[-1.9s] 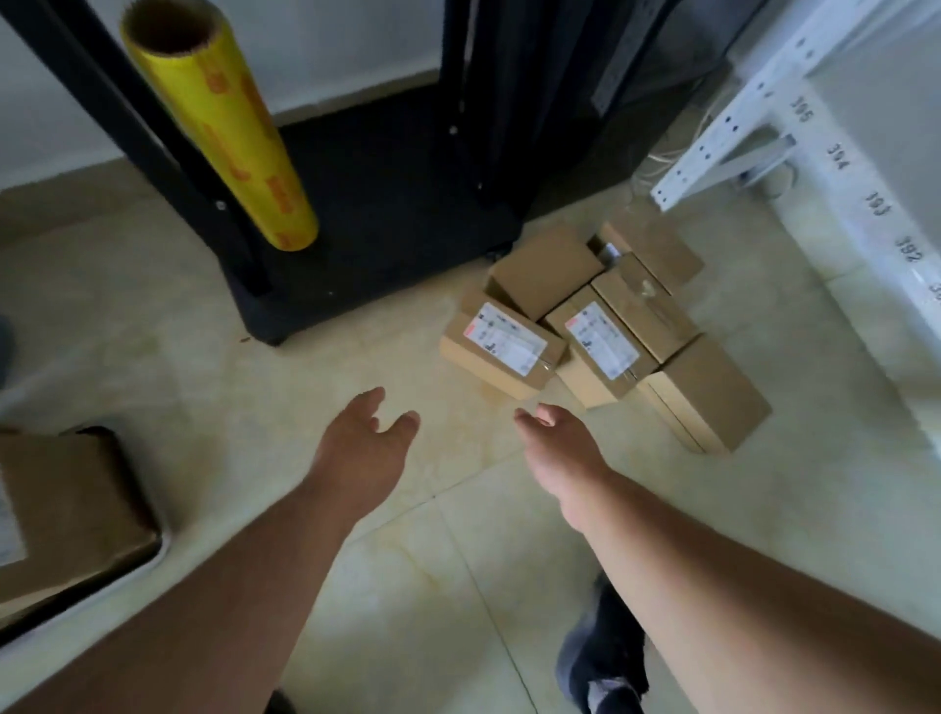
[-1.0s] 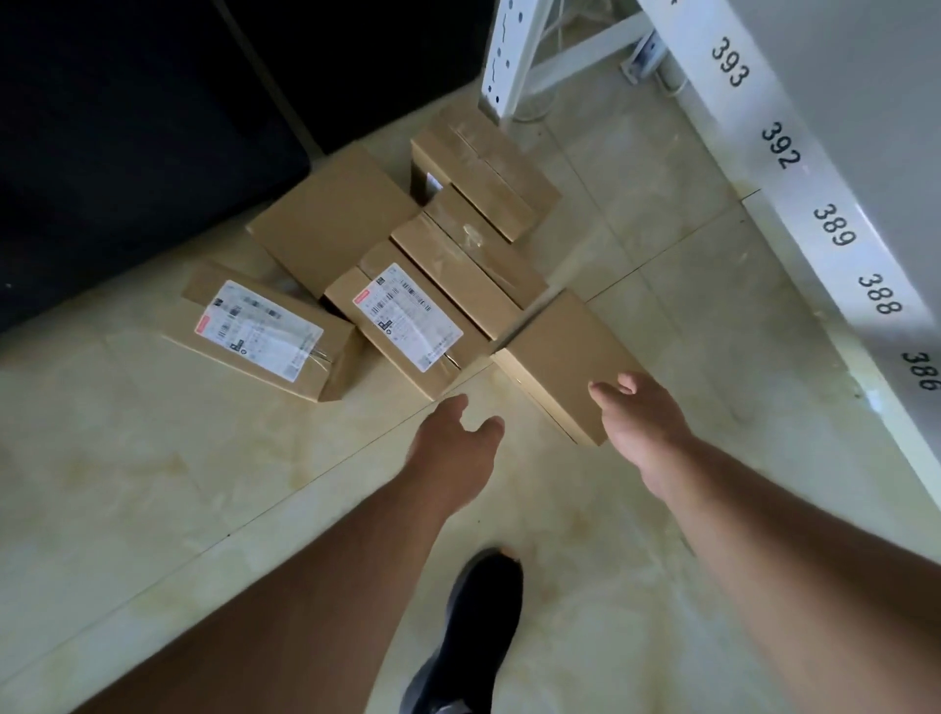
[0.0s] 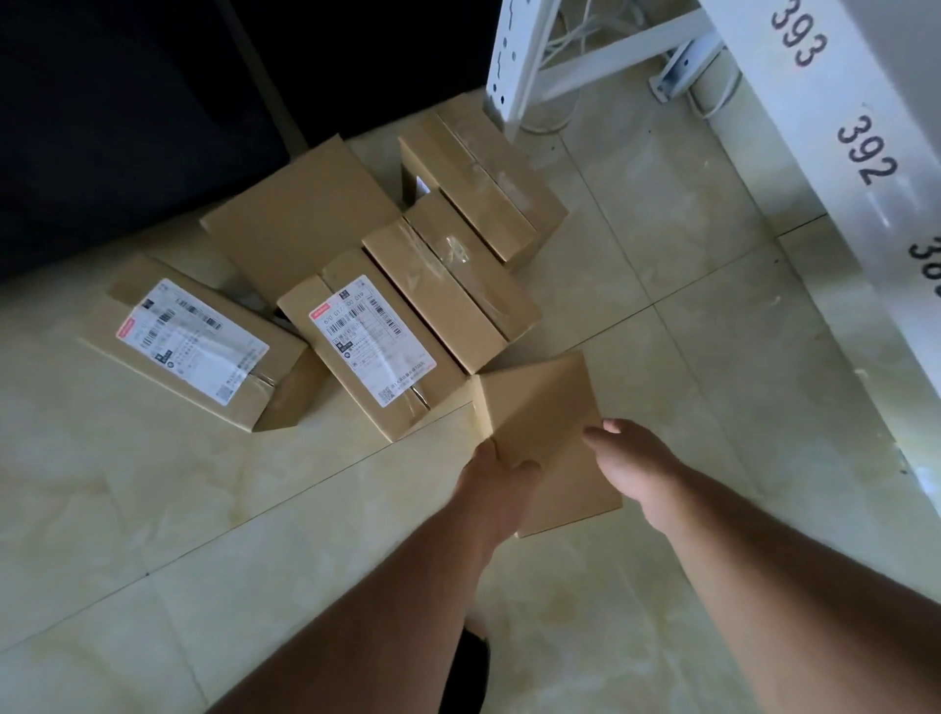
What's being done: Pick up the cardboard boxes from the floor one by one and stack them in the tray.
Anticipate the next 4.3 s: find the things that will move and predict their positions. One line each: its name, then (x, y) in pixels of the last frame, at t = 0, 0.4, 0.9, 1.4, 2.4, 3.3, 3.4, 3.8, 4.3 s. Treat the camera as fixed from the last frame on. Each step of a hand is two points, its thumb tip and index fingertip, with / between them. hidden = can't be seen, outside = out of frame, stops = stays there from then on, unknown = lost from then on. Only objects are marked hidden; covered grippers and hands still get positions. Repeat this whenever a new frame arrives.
plain brown cardboard box: (547, 442) (558, 495) (403, 540) outside hidden hidden hidden outside outside
left hand: (533, 461)/(510, 449) (518, 498)/(511, 459) (236, 635)/(238, 491) outside unknown
right hand: (588, 427)/(604, 419) (617, 472)/(615, 491) (486, 553)/(489, 545) outside unknown

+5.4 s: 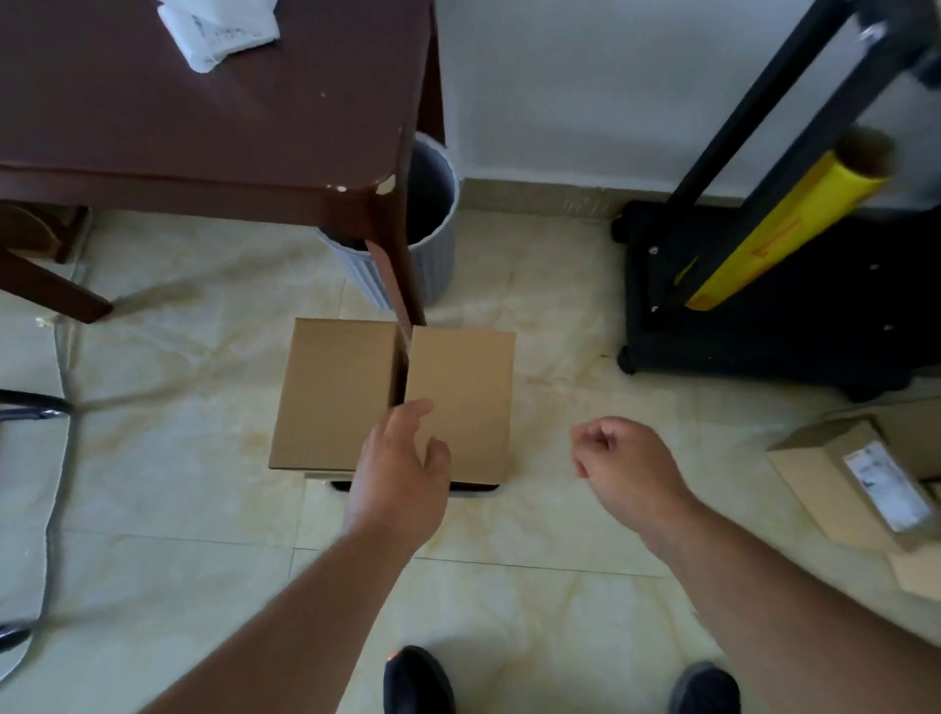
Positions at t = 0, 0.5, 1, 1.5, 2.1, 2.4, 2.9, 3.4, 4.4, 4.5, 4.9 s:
cardboard box with red-marked shipping label: (856, 483) (856, 483) (856, 483) (856, 483) (845, 481) (833, 491) (851, 486) (835, 455) (556, 377) (495, 371) (314, 341)
left hand: (434, 432)/(425, 392) (730, 489)/(668, 433) outside/(885, 465) outside/(913, 495) (932, 508)/(857, 497) (905, 518)/(884, 510) (907, 498)/(882, 482) (881, 510)/(905, 476) (554, 435)/(521, 412) (454, 433)/(432, 410) (203, 382)/(201, 367)
right hand: (578, 440)/(573, 457) (835, 498)/(816, 486) outside outside outside outside/(934, 520) (937, 500)/(927, 514) (912, 504)/(928, 481) (697, 403)/(655, 440) (598, 403)/(589, 455) (335, 375)/(353, 405)

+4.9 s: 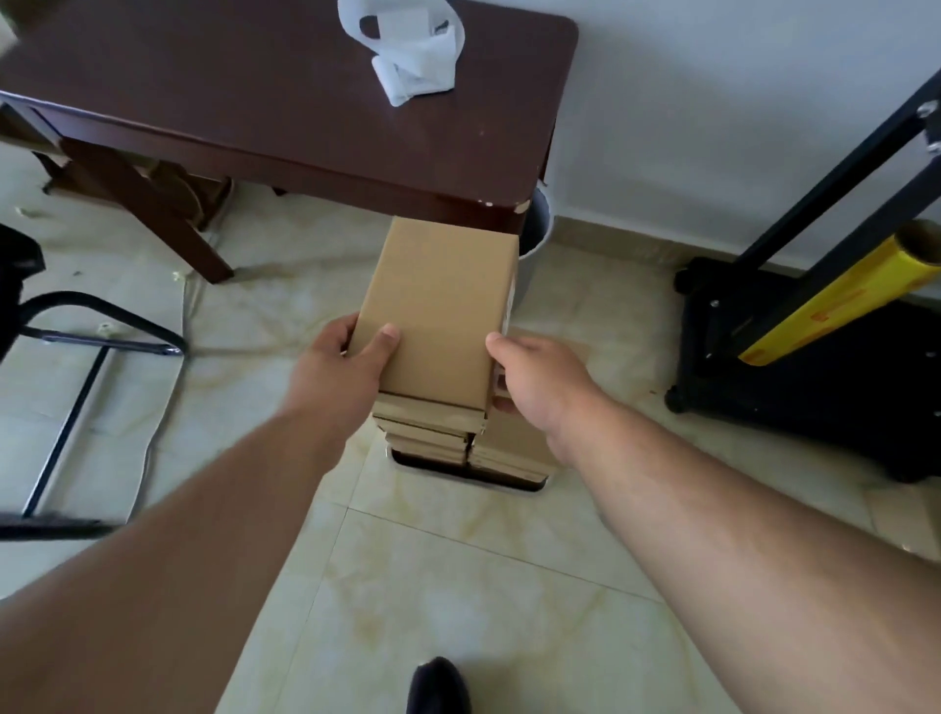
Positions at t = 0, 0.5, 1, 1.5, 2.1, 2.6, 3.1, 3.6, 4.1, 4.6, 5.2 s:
cardboard box with red-marked shipping label: (438, 317) (429, 327) (432, 341) (434, 344) (426, 343) stops
left hand: (388, 321)/(377, 313) (385, 331)/(383, 320) (391, 350)/(381, 336) (391, 347)/(368, 333) (585, 358)/(556, 318) (906, 519)/(823, 472) outside outside outside outside outside
right hand: (484, 332)/(478, 363) (466, 340)/(462, 354) (467, 356)/(463, 363) (474, 361)/(472, 364) (618, 408)/(600, 420) outside/(920, 550) outside outside outside outside outside

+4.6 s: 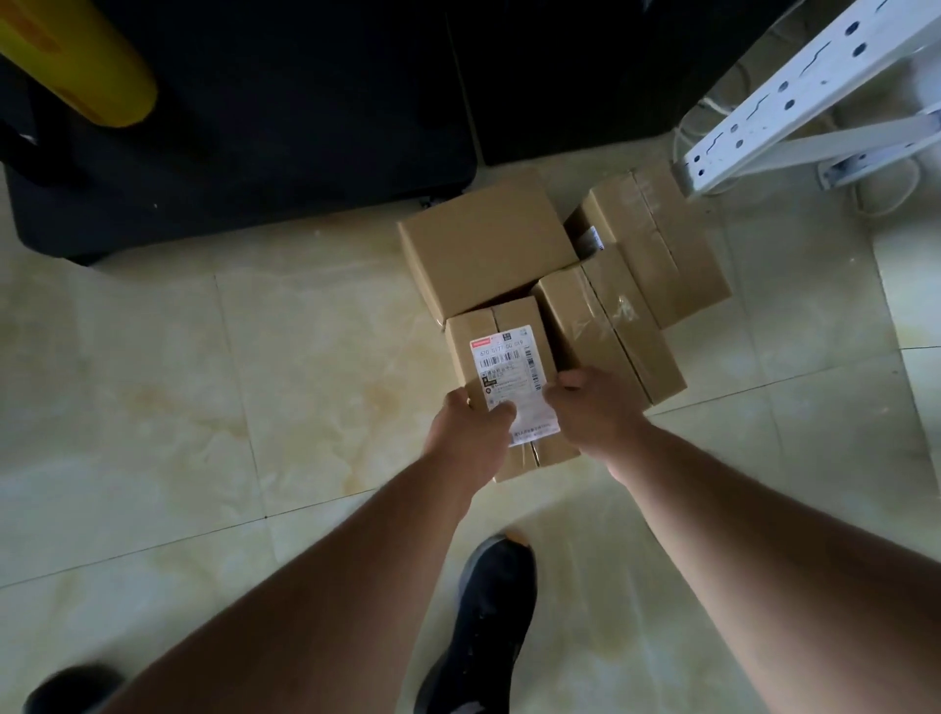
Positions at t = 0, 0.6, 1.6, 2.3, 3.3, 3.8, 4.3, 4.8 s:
cardboard box with red-marked shipping label: (512, 386) (389, 376) outside outside outside outside stops
left hand: (507, 406)/(490, 393) (309, 422)/(314, 344) unknown
right hand: (552, 389)/(542, 406) (323, 368)/(405, 364) unknown

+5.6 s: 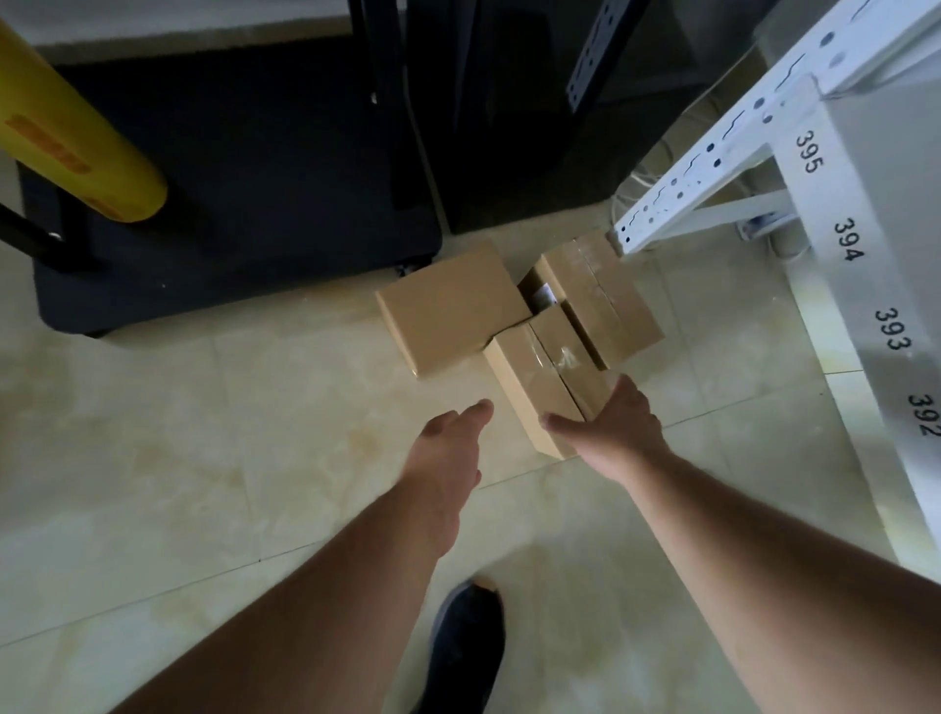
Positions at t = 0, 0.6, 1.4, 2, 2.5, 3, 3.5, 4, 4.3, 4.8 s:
cardboard box with clear-taped seam: (547, 377) (547, 376) (550, 384) (433, 401) (232, 393) outside outside outside outside outside
left hand: (489, 401)/(470, 410) (498, 438)/(475, 439) (549, 416)/(542, 413) (421, 451)/(357, 380) outside unknown
right hand: (541, 413)/(624, 377) (541, 449)/(616, 384) (581, 399)/(599, 410) (430, 418)/(475, 432) (115, 425)/(130, 420) unknown

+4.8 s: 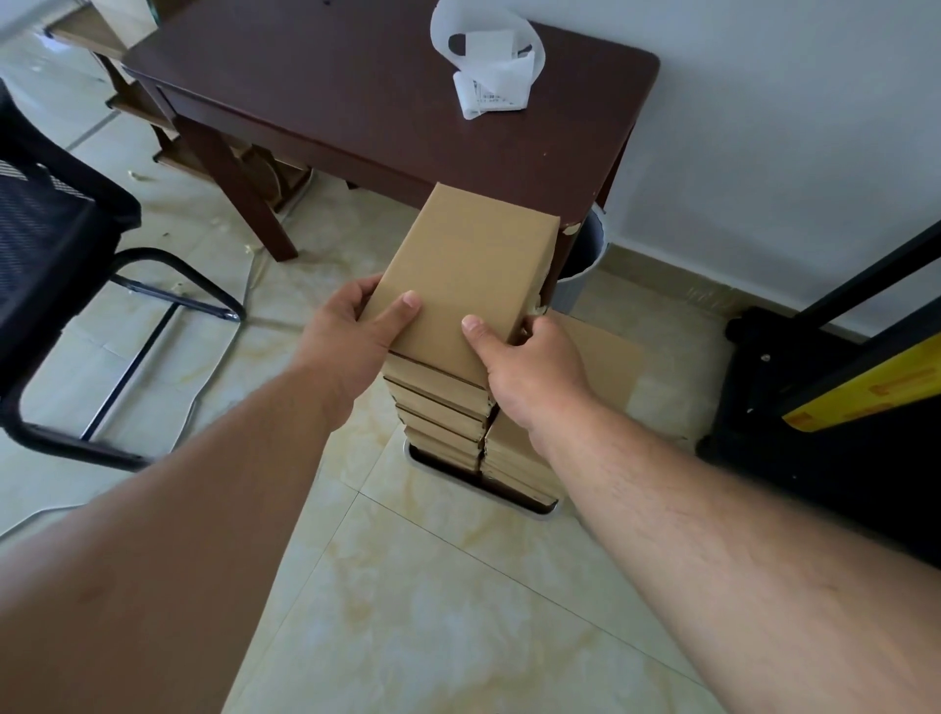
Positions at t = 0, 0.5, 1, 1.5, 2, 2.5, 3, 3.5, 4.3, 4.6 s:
cardboard box with clear-taped seam: (463, 287) (465, 300) (462, 305) (415, 282) (415, 282) hidden hidden hidden hidden hidden
left hand: (419, 291)/(401, 276) (420, 308)/(402, 292) (412, 277)/(372, 260) (671, 277)/(621, 228) outside/(927, 478) outside outside outside outside outside
right hand: (470, 311)/(498, 323) (469, 328)/(505, 338) (498, 325)/(517, 342) (676, 345)/(670, 357) outside outside outside outside outside outside

